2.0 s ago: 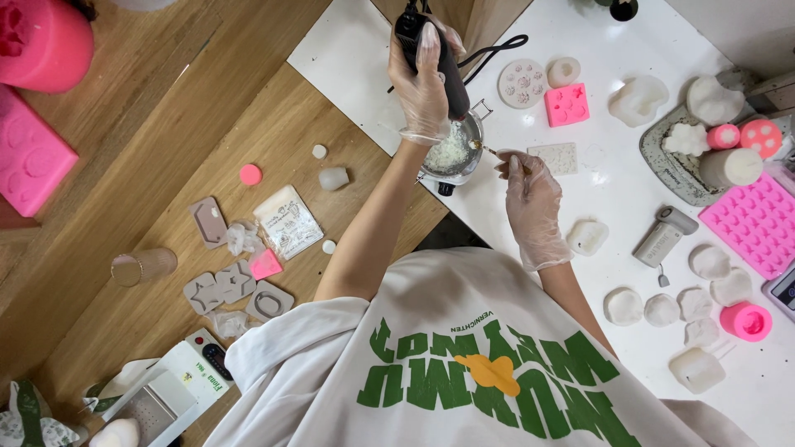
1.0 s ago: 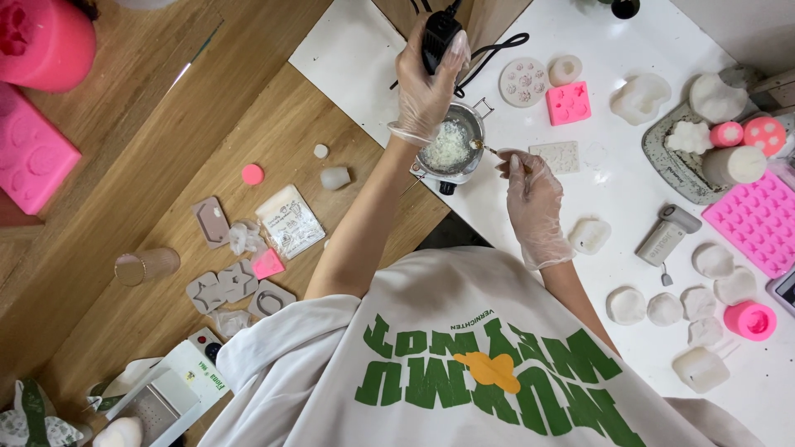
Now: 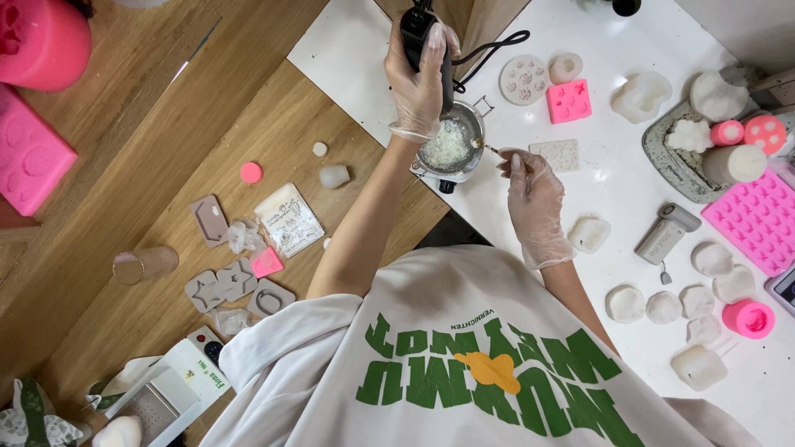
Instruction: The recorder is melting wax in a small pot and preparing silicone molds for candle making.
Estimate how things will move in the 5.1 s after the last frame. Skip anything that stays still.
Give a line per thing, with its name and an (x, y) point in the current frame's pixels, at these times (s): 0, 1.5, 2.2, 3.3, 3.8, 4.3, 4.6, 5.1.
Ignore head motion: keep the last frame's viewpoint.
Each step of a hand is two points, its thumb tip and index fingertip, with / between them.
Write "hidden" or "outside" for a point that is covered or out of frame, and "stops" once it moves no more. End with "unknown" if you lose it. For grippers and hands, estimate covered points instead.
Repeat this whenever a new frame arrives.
black heat gun with red nozzle: (427, 52) (450, 36) (453, 34) (441, 74) (443, 75) (440, 69) (440, 70) (415, 54)
left hand: (439, 31)/(440, 28) (479, 38)/(468, 15) (477, 36)/(465, 3) (445, 25)/(452, 31) (442, 26)/(450, 32) (428, 27)/(437, 33) (469, 53)/(447, 56) (454, 48)/(426, 38)

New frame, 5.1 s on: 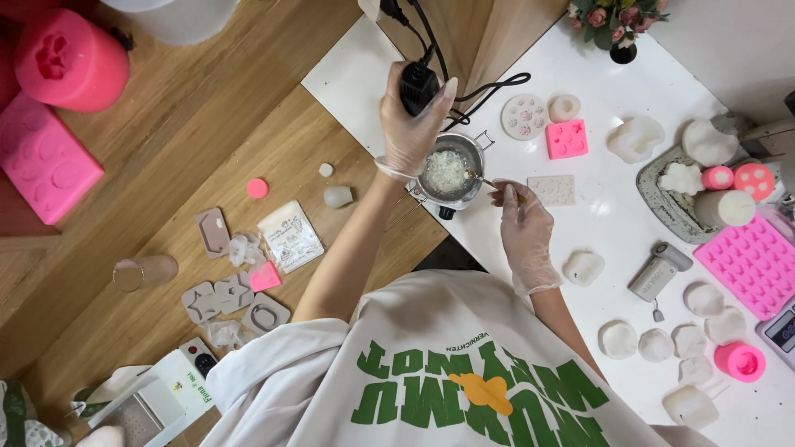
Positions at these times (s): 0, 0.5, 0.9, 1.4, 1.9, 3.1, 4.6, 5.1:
black heat gun with red nozzle: (419, 91) (333, 127) (331, 109) (339, 100) (347, 110) stops
gold stirring spoon: (484, 181) (484, 179) (493, 171) (481, 173) (504, 188) stops
small translucent cup-shaped mold: (338, 196) (338, 196) (338, 196) (338, 196) (328, 193) (255, 168) stops
flat white disc: (325, 262) (325, 262) (325, 262) (325, 262) (325, 262) (325, 262) (325, 262) (315, 277)
left hand: (455, 84)/(430, 74) (388, 141)/(372, 110) (349, 139)/(373, 121) (365, 122)/(375, 97) (353, 206)/(319, 189) (343, 181)/(334, 167) (314, 321)/(311, 312) (361, 293)/(347, 270)
right hand: (506, 192)/(497, 185) (508, 182)/(494, 180) (512, 177)/(501, 172) (493, 180)/(488, 174) (519, 215)/(531, 213) (394, 247)/(406, 215) (351, 267)/(336, 259) (332, 229)/(317, 208)

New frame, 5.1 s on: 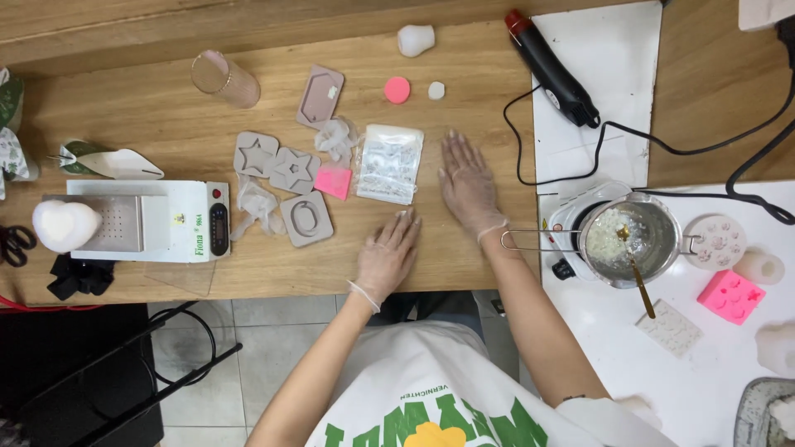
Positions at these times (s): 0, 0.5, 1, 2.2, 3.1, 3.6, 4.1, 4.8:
flat white disc: (392, 207) (381, 211) (363, 200) stops
left hand: (415, 250)/(422, 220) (395, 251)/(392, 222) (372, 247)/(368, 241) (342, 292)/(347, 286) (360, 322)/(381, 321) (366, 296)/(379, 297) (415, 252)/(423, 232) (462, 252)/(479, 219)
right hand: (439, 172)/(441, 140) (502, 238)/(517, 207) (483, 243)/(513, 216) (393, 235)/(402, 209) (427, 237)/(427, 202) (407, 259)/(409, 228) (490, 327)/(482, 294) (483, 324)/(489, 294)

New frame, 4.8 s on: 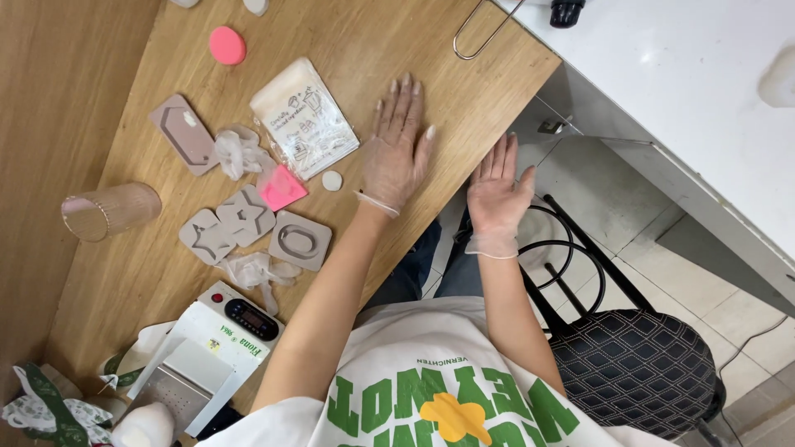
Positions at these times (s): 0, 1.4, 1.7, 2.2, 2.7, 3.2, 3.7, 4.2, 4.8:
left hand: (437, 128)/(417, 83) (532, 181)/(546, 146) (467, 210)/(475, 172) (393, 223)/(408, 186) (364, 234)/(370, 183) (478, 44)/(445, 26) (463, 16)/outside outside outside
right hand: (534, 167)/(513, 135) (503, 179)/(512, 158) (503, 177)/(513, 157) (541, 167)/(561, 140) outside outside outside outside outside

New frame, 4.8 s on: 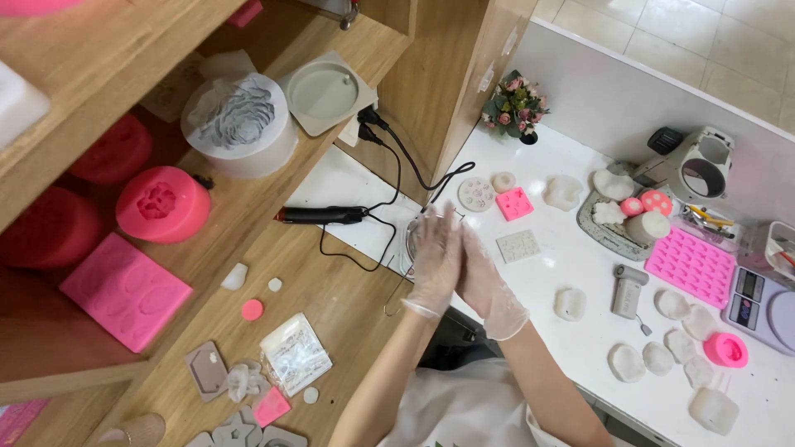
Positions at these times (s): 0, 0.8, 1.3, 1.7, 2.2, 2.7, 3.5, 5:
left hand: (445, 207)/(425, 196) (422, 294)/(402, 283) (430, 294)/(415, 277) (431, 293)/(417, 275) (429, 293)/(415, 272) stops
right hand: (465, 221)/(445, 216) (468, 243)/(468, 240) (453, 233)/(445, 239) (457, 233)/(454, 240) (464, 226)/(459, 236) (462, 224)/(460, 235) (461, 232)/(463, 242) (467, 235)/(466, 248)

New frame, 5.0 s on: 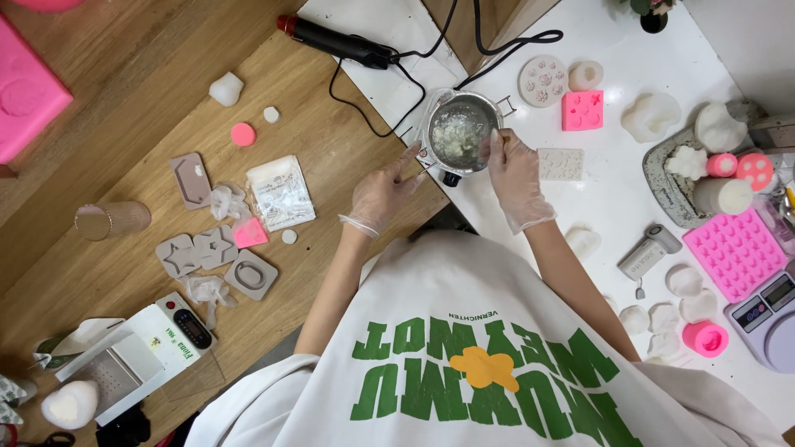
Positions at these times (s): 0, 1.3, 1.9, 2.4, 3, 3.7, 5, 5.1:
gold stirring spoon: (476, 143) (470, 127) (480, 135) (476, 139) (491, 133) (486, 134) (483, 128) (480, 134)
right hand: (493, 130)/(485, 147) (486, 124)/(479, 136) (488, 125)/(478, 136) (490, 129)/(486, 138) (501, 127)/(500, 134) (493, 123)/(496, 126) (490, 119)/(489, 128) (494, 120)/(491, 132)

